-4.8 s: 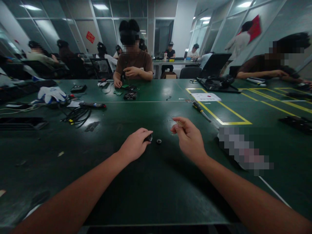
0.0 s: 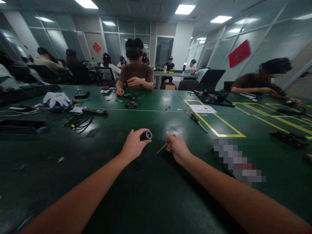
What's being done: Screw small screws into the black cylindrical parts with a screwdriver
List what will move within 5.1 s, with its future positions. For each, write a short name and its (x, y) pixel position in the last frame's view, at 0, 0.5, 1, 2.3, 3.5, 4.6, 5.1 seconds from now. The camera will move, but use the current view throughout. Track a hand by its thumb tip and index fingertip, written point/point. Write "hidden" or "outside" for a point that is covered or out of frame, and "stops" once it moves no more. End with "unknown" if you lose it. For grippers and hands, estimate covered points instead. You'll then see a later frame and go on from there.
small red-handled screwdriver: (167, 144) (171, 138) (165, 138) (164, 144) (167, 137) stops
black cylindrical part: (147, 135) (147, 140) stops
left hand: (150, 140)/(151, 131) (148, 144)/(151, 133) (149, 144)/(153, 136) (151, 146)/(155, 138) (149, 144)/(152, 135) stops
right hand: (165, 132)/(169, 139) (174, 129)/(172, 133) (169, 137)/(167, 137) (167, 140)/(163, 141) (173, 131)/(171, 132) (168, 135)/(166, 134) (172, 134)/(169, 134)

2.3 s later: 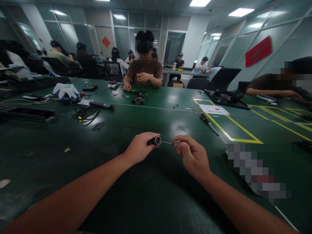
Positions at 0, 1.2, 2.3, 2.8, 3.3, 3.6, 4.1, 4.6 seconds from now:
small red-handled screwdriver: (173, 144) (175, 136) (173, 137) (174, 137) (173, 137) (172, 138) (174, 142) (172, 140)
right hand: (177, 140)/(171, 140) (183, 130)/(180, 132) (177, 135)/(175, 133) (182, 133)/(178, 133) (178, 136)/(175, 135) (176, 138)/(173, 136) (176, 137)/(176, 136) (178, 134)/(174, 139)

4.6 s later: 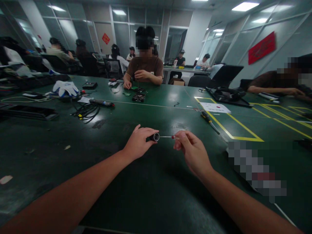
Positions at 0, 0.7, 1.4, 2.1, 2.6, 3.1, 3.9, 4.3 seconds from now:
right hand: (179, 132)/(174, 136) (176, 134)/(174, 134) (179, 132)/(176, 132) (178, 133)/(177, 133) (182, 129)/(180, 133) (179, 131)/(177, 132) (181, 129)/(178, 132) (183, 128)/(180, 131)

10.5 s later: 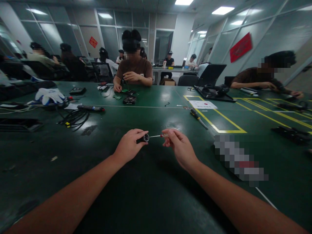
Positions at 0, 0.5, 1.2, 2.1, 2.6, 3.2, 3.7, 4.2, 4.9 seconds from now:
small red-handled screwdriver: (161, 136) (163, 134) (163, 135) (163, 136) (169, 133) (164, 135) stops
right hand: (168, 130)/(162, 132) (167, 131)/(166, 130) (166, 131)/(167, 134) (169, 131)/(165, 132) (174, 126)/(172, 131) (170, 130)/(166, 132) (171, 129)/(165, 133) (169, 130)/(167, 134) (168, 130)/(166, 133)

